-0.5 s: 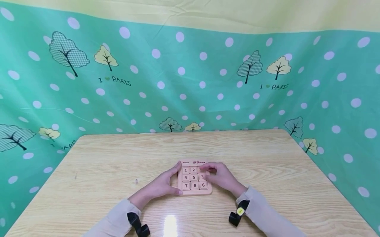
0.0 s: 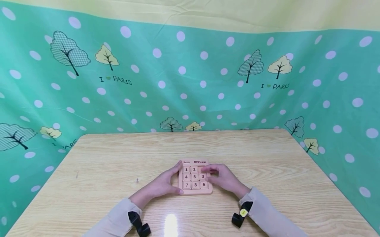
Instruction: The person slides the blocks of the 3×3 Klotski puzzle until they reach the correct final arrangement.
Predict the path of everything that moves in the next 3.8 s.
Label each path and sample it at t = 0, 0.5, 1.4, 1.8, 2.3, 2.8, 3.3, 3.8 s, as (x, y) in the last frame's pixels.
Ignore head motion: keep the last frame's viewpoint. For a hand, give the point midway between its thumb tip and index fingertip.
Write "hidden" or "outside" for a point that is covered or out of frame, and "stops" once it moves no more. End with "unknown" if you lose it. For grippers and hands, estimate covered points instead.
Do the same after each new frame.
wooden number 3 tile: (203, 176) (202, 173) (202, 169) stops
wooden number 6 tile: (204, 185) (204, 185) (204, 185) (204, 185) (204, 185) (204, 185) (203, 179) (203, 177)
right hand: (201, 176) (201, 174) (201, 170) (203, 176) (204, 184) (204, 185) (203, 180) (202, 177)

